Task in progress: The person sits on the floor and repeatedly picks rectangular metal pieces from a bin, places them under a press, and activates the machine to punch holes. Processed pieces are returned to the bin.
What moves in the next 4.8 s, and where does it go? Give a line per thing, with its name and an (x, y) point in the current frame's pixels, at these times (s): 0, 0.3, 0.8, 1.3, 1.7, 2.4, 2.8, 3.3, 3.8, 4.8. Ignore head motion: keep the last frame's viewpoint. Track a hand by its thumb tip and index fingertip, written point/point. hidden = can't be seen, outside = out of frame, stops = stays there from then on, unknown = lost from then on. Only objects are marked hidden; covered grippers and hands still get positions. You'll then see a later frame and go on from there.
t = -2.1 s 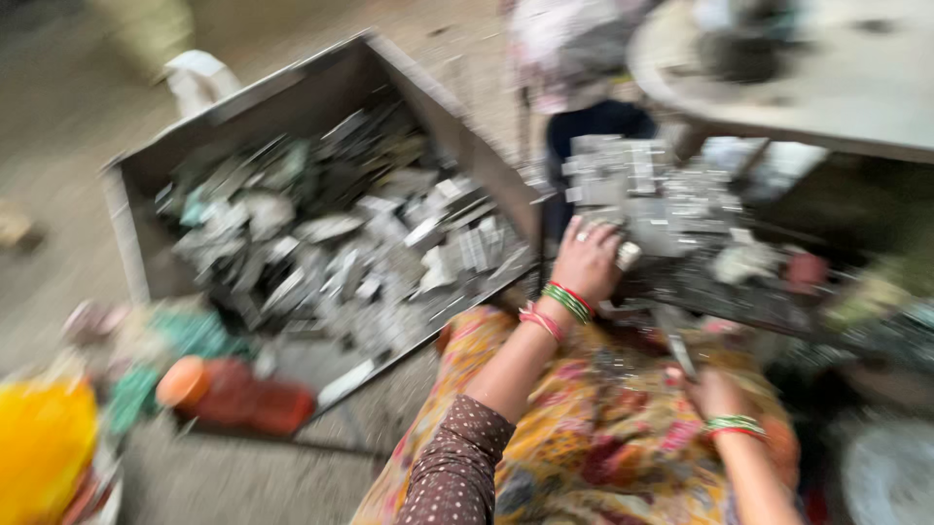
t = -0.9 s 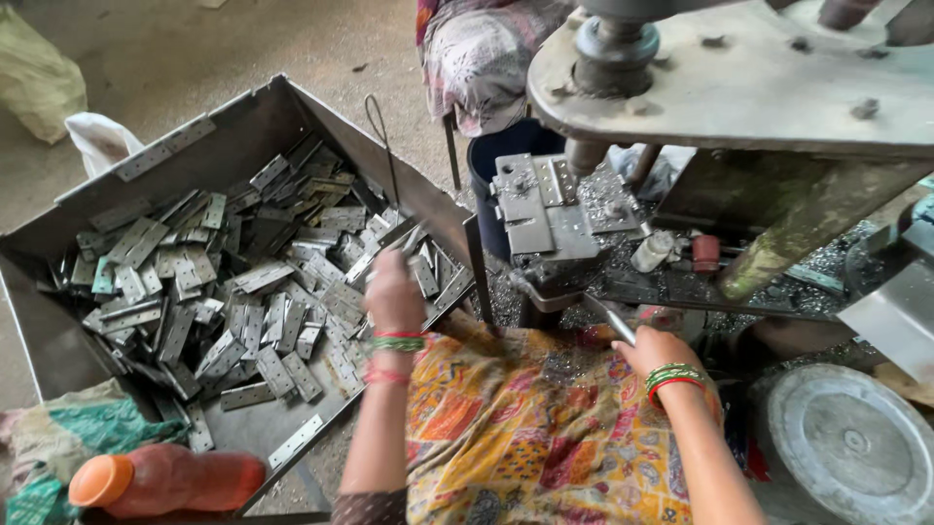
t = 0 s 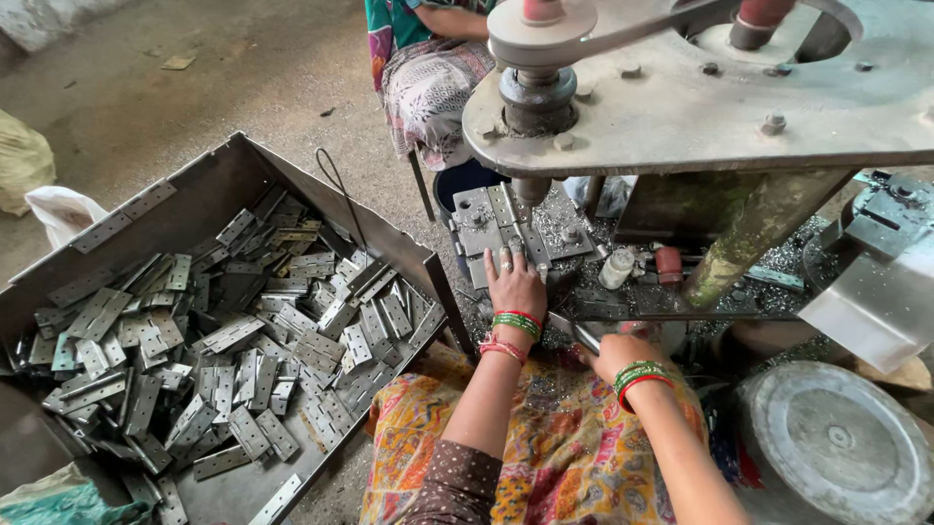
metal press lever handle: (579, 334) (583, 341) (582, 358) (581, 351) (583, 334) (587, 354) (586, 328) (588, 347) (596, 338) (589, 335)
steel hinge: (505, 204) (501, 190) (501, 200) (499, 190) (500, 184) hidden hidden hidden hidden hidden
steel hinge: (517, 245) (514, 231) (513, 240) (511, 229) (511, 220) (509, 208) (510, 204) (510, 208) (571, 293) (522, 243)
left hand: (535, 272)/(528, 267) (532, 270)/(526, 266) (526, 268)/(522, 261) (528, 253)/(524, 245) (525, 248)/(521, 248) (526, 244)/(522, 248) (527, 243)/(521, 245) (524, 241)/(522, 244) (568, 311)/(561, 302) (541, 273)/(529, 262)
right hand: (581, 358)/(607, 361) (590, 373)/(612, 387) (589, 371)/(608, 374) (586, 369)/(605, 375) (586, 361)/(612, 366) (588, 371)/(611, 379) (588, 355)/(611, 355) (589, 366)/(614, 376) (609, 318)/(628, 318) (598, 326)/(617, 330)

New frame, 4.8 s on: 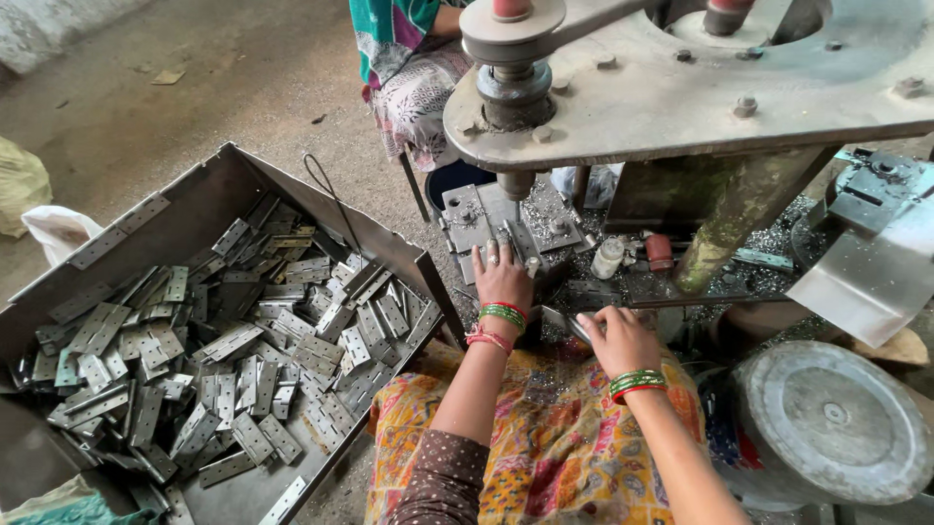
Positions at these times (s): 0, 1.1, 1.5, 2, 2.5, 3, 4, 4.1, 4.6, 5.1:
metal press lever handle: (575, 328) (569, 330) (575, 342) (575, 336) (582, 348) (593, 331) (583, 342) (581, 343) (569, 341) (577, 364)
steel hinge: (509, 241) (494, 226) (499, 213) (496, 205) (481, 207) (494, 208) stops
rust-tinted steel hinge: hidden hidden hidden hidden hidden (312, 358) (348, 336) (382, 309) (504, 256) (502, 245)
left hand: (526, 268)/(515, 258) (512, 256)/(506, 248) (508, 262)/(508, 261) (508, 249)/(508, 247) (509, 252)/(508, 251) (345, 376)/(331, 364) (346, 338)/(353, 328) (385, 322)/(393, 310) (516, 280)/(512, 264) (514, 274)/(512, 260)
right hand: (583, 319)/(603, 321) (573, 353)/(595, 338) (579, 377)/(599, 376) (581, 365)/(600, 363) (590, 377)/(609, 371) (595, 353)/(626, 353) (583, 362)/(611, 362) (581, 363)/(607, 365) (576, 367)/(599, 366) (585, 380)/(604, 378)

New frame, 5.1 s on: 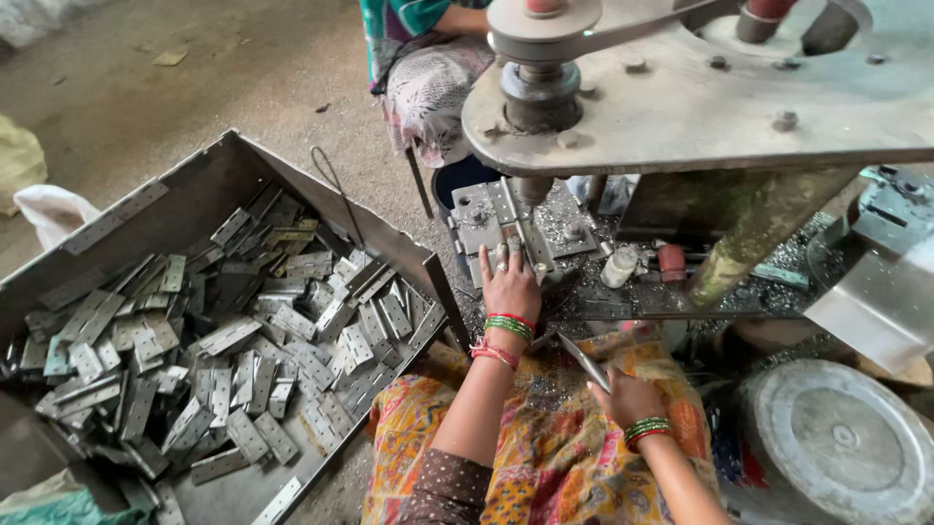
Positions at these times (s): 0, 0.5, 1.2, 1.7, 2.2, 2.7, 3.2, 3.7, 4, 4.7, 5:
metal press lever handle: (585, 363) (584, 354) (582, 343) (584, 354) (582, 364) (588, 328) (588, 327) (587, 324) (580, 324) (587, 355) (582, 330)
rust-tinted steel hinge: (515, 241) (509, 224) (507, 210) (507, 216) (502, 212) (551, 273) (535, 248) (543, 254) (523, 236) (517, 229) (516, 222)
left hand: (527, 271)/(524, 256) (521, 248)/(520, 244) (516, 258)/(517, 257) (517, 257)/(518, 257) (515, 245)/(516, 249) (545, 298)/(542, 285) (533, 270)/(538, 249) (541, 293)/(534, 272) (537, 263)/(529, 243) (534, 256)/(526, 250) (531, 251)/(524, 247)
right hand: (594, 380)/(612, 378) (589, 370)/(608, 372) (585, 379)/(604, 389) (591, 376)/(610, 381) (588, 381)/(610, 378) (599, 314)/(616, 318) (603, 318)/(620, 321) (600, 321)/(618, 323) (591, 335)/(611, 332) (590, 376)/(611, 378) (583, 359)/(607, 356)

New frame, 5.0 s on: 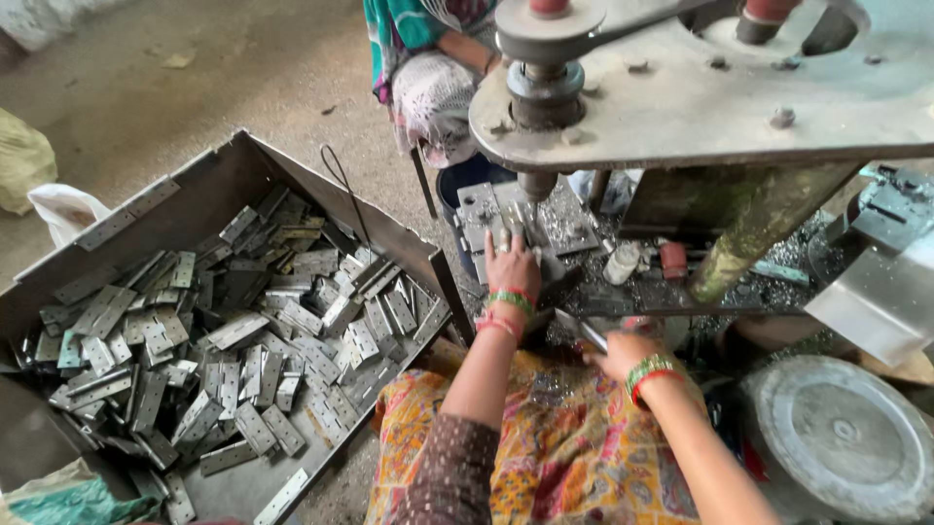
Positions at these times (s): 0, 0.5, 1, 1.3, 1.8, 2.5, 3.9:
metal press lever handle: (585, 331) (582, 331) (585, 342) (585, 342) (584, 332) (607, 342) (590, 333)
rust-tinted steel hinge: (518, 223) (508, 215) (510, 214) (509, 213) (506, 204) (516, 208) (516, 208)
steel hinge: hidden hidden hidden hidden hidden (355, 341) (530, 262)
left hand: (533, 252)/(526, 248) (530, 252)/(524, 254) (530, 252)/(527, 256) (530, 255)/(525, 259) (522, 252)/(521, 252) (400, 334)/(374, 327) (550, 294)/(538, 270)
right hand: (587, 359)/(610, 357) (586, 355)/(608, 347) (589, 364)/(611, 361) (588, 367)/(611, 369) (588, 360)/(612, 360) (607, 363)/(639, 365) (598, 359)/(618, 354)

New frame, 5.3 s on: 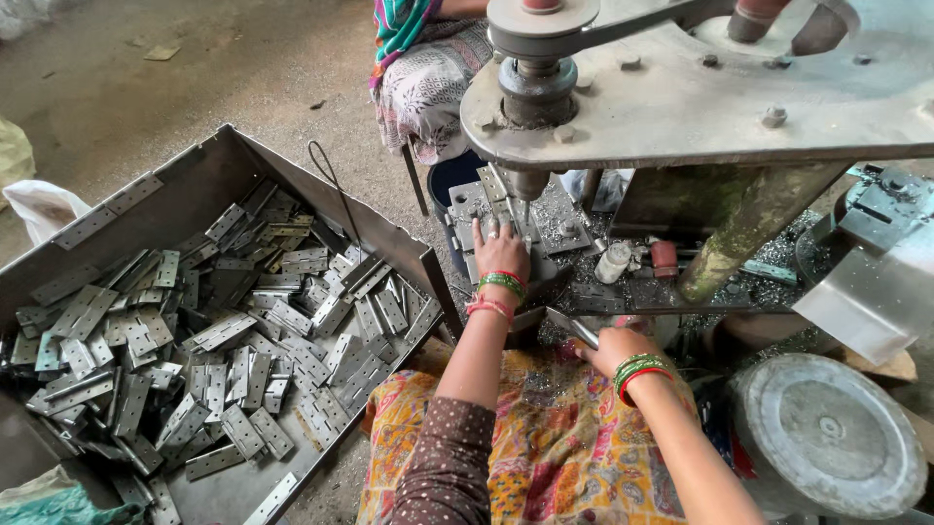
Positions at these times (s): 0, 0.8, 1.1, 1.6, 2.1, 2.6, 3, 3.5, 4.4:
metal press lever handle: (576, 330) (582, 354) (578, 335) (580, 344) (576, 327) (583, 330) (579, 330) (580, 345) (580, 349)
steel hinge: (505, 220) (505, 209) (503, 208) (501, 207) (558, 284) (498, 251) (527, 244) (513, 239) (511, 218)
left hand: (518, 245)/(518, 241) (514, 237)/(514, 235) (511, 245)/(512, 244) (511, 235)/(513, 234) (541, 296)/(540, 280) (499, 273)/(489, 244) (540, 273)/(530, 267) (530, 265)/(520, 247) (526, 251)/(521, 249)
right hand: (583, 357)/(602, 358) (593, 368)/(609, 374) (585, 361)/(607, 361) (583, 365)/(607, 369) (594, 319)/(611, 327) (594, 327)/(612, 335) (591, 329)/(610, 340) (584, 368)/(603, 365) (585, 371)/(603, 380)

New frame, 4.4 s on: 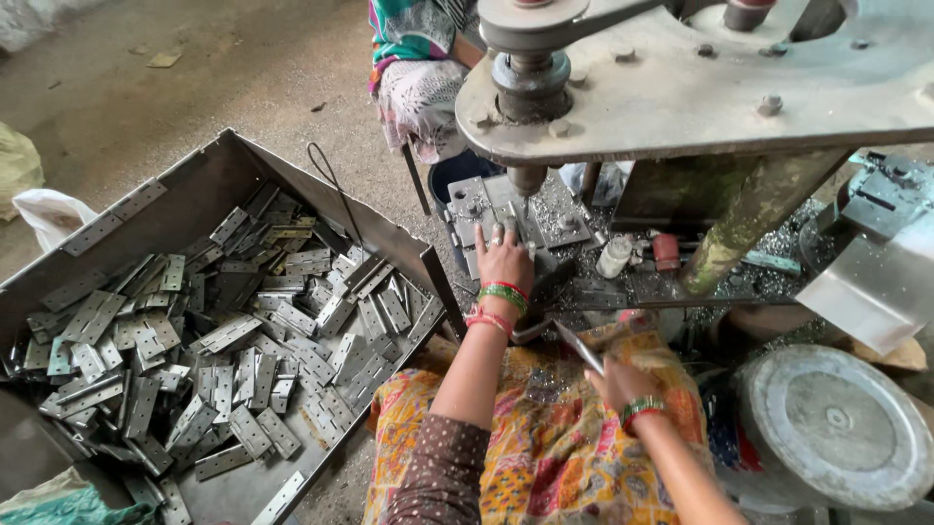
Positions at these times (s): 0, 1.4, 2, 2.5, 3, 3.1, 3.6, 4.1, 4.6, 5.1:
metal press lever handle: (581, 347) (599, 345) (598, 334) (582, 340) (582, 332) (581, 332) (584, 342) (582, 356) stops
steel hinge: (509, 217) (507, 206) (507, 206) (507, 206) (507, 206) (508, 210) (502, 185) (495, 190) hidden hidden
steel hinge: hidden (336, 357) (343, 343) (417, 245) (528, 260) (523, 257) (513, 228) (507, 231) (501, 221) (499, 216)
left hand: (525, 250)/(521, 248) (487, 298)/(489, 275) (370, 352)/(371, 348) (426, 264)/(420, 266) (545, 295)/(529, 277) (539, 285)/(527, 277) (526, 269)/(520, 260) (519, 260)/(517, 255) (513, 249)/(514, 249) (510, 246)/(511, 246)
right hand: (586, 369)/(604, 377) (598, 363)/(623, 362) (595, 356)/(626, 357) (584, 362)/(610, 367) (586, 358)/(608, 356) (587, 360)/(606, 355) (589, 371)/(609, 381) stops

